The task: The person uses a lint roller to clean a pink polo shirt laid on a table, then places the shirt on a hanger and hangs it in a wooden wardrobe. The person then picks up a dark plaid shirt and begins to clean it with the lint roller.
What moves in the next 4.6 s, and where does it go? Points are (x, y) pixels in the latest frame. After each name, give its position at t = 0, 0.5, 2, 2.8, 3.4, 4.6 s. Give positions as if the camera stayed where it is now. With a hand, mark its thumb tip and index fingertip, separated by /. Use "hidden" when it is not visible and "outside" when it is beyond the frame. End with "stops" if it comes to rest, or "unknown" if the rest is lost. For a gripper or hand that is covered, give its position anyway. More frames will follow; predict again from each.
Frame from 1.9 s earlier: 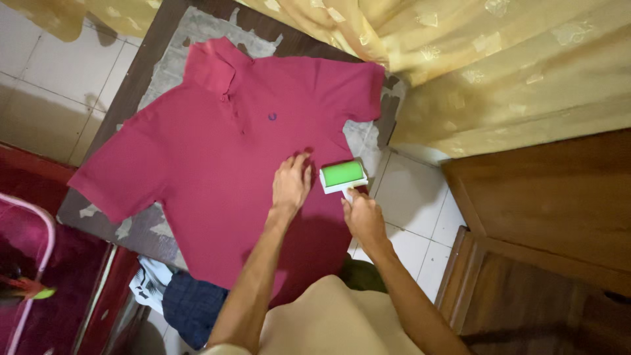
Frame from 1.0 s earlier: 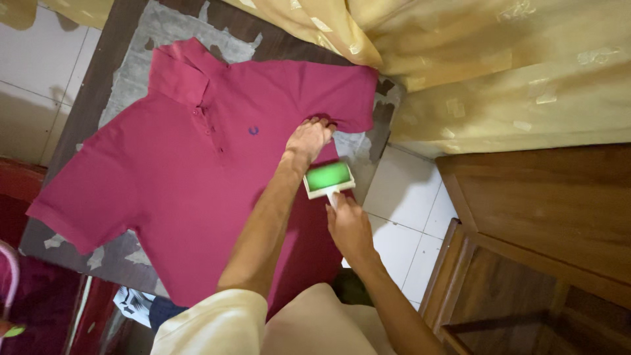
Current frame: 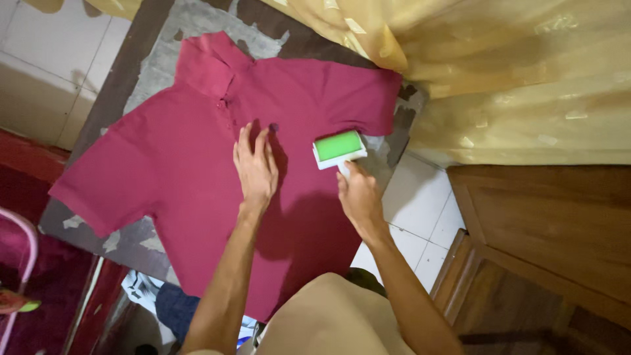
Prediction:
green and white lint roller: (339, 151) (332, 157) (306, 102) (299, 56) (298, 73) (273, 57)
left hand: (266, 147)/(264, 130) (280, 172)/(268, 146) (274, 169)/(257, 142) (276, 112)/(268, 80) (269, 107)/(265, 77) (244, 134)/(224, 108)
right hand: (339, 171)/(344, 161) (335, 183)/(338, 172) (310, 126)/(317, 121) (301, 83)/(309, 74) (305, 101)/(312, 90) (281, 90)/(289, 77)

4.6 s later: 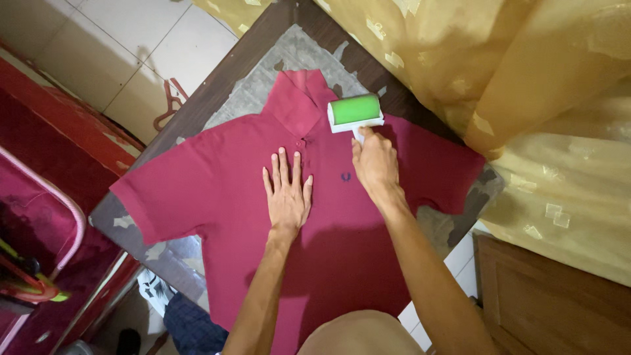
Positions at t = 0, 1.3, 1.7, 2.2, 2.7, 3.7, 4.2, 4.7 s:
green and white lint roller: (355, 114) (379, 150) (372, 147) (372, 147) (372, 147) (372, 147) (372, 150) (378, 143)
left hand: (310, 178)/(295, 152) (297, 122)/(291, 126) (290, 125)/(285, 128) (292, 123)/(286, 124) (295, 123)/(291, 118) (302, 113)/(296, 116) (303, 112)/(279, 99) (303, 125)/(302, 108)
right hand: (355, 142)/(362, 131) (365, 174)/(382, 160) (306, 124)/(310, 117) (312, 122)/(317, 117) (310, 123)/(314, 117) (356, 174)/(354, 168) (355, 192)/(376, 173) (378, 178)/(387, 160)

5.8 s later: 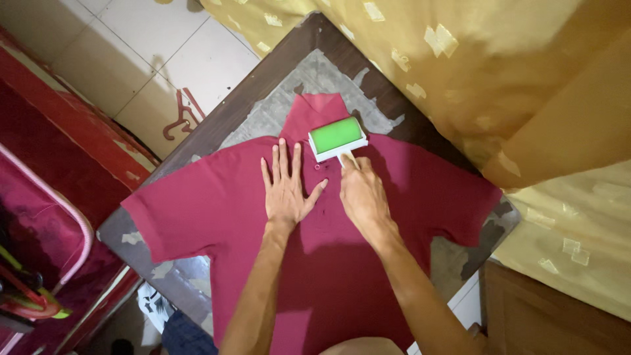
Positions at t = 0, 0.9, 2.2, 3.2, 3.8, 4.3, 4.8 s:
green and white lint roller: (337, 140) (335, 99) (286, 94) (405, 212) (488, 227) (499, 217) (506, 273)
left hand: (325, 182)/(295, 143) (324, 180)/(294, 143) (283, 172)/(260, 145) (288, 177)/(263, 149) (438, 258)/(439, 229) (433, 261)/(434, 238) (447, 237)/(461, 218)
right hand: (345, 172)/(343, 156) (344, 128)/(343, 113) (287, 124)/(293, 113) (397, 239)/(408, 228) (470, 252)/(482, 242) (482, 242)/(497, 232) (483, 290)/(498, 286)

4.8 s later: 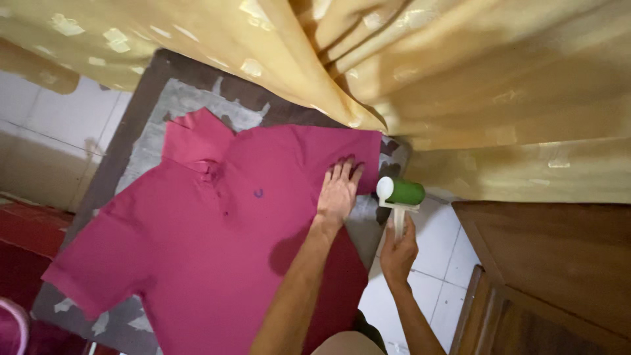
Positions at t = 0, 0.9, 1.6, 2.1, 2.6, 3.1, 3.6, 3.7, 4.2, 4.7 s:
green and white lint roller: (400, 197) (406, 191) (335, 146) (329, 125) (331, 139) (328, 127) (333, 142) (336, 150) (337, 160) (344, 164)
left hand: (353, 185)/(360, 164) (373, 160)/(368, 128) (307, 143)/(294, 116) (306, 149)/(301, 123) (304, 150)/(301, 122) (327, 209)/(321, 187) (328, 205)/(317, 183) (326, 203)/(314, 180) (340, 200)/(337, 182) (331, 209)/(333, 187)
right hand: (391, 221)/(407, 212) (397, 219)/(413, 207) (339, 175)/(340, 160) (334, 150)/(335, 136) (336, 164)/(337, 152) (332, 150)/(334, 138) (341, 166)/(341, 154) (344, 168)/(344, 160) (349, 177)/(345, 164) (357, 183)/(352, 171)

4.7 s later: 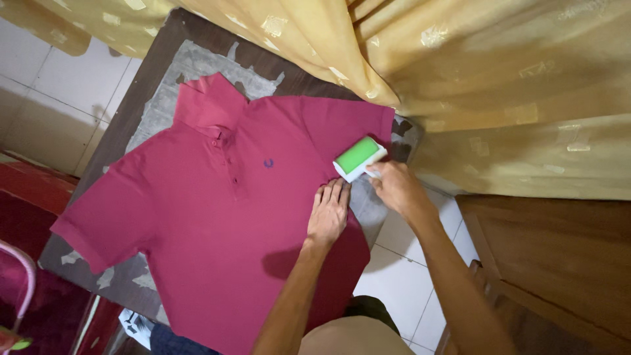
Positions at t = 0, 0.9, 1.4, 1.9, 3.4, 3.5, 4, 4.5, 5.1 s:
green and white lint roller: (360, 160) (360, 160) (377, 167) (367, 146) (375, 125) (381, 138) (424, 167) (422, 158) (369, 156)
left hand: (341, 206)/(345, 183) (345, 207)/(339, 185) (343, 210)/(339, 185) (349, 212)/(343, 187) (349, 213)/(340, 187) (349, 212)/(341, 186) (367, 162)/(365, 140) (386, 144)/(382, 113) (329, 182)/(317, 167)
right hand: (373, 181)/(368, 168) (371, 184)/(367, 170) (380, 189)/(379, 177) (366, 170)/(370, 158) (377, 147)/(379, 134) (384, 163)/(385, 150) (430, 195)/(433, 178) (427, 188)/(431, 173) (372, 186)/(377, 171)

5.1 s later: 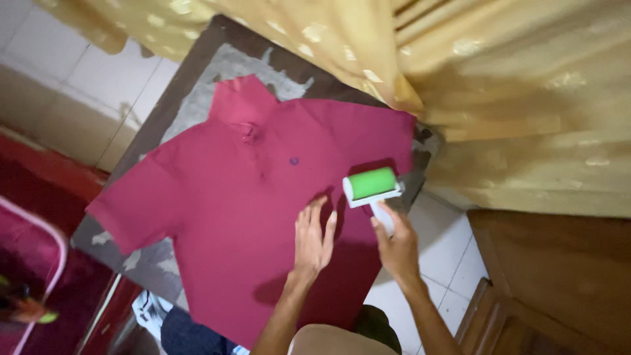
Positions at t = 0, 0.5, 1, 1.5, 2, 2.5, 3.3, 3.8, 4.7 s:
green and white lint roller: (373, 188) (239, 243) (125, 266) (66, 242) (96, 236) (108, 215) (70, 220) (67, 207) (54, 182)
left hand: (332, 214)/(322, 198) (245, 269)/(250, 259) (133, 287)/(144, 279) (69, 262)/(85, 262) (74, 265)/(86, 254) (60, 232)/(32, 214) (78, 251)/(69, 240) (92, 236)/(75, 220) (72, 201)/(69, 200)
right hand: (375, 219)/(381, 203) (259, 278)/(260, 263) (176, 290)/(187, 267) (125, 279)/(129, 261) (102, 252)/(106, 251) (112, 231)/(119, 238) (92, 234)/(93, 235) (167, 244)/(176, 221) (169, 246)/(178, 224)

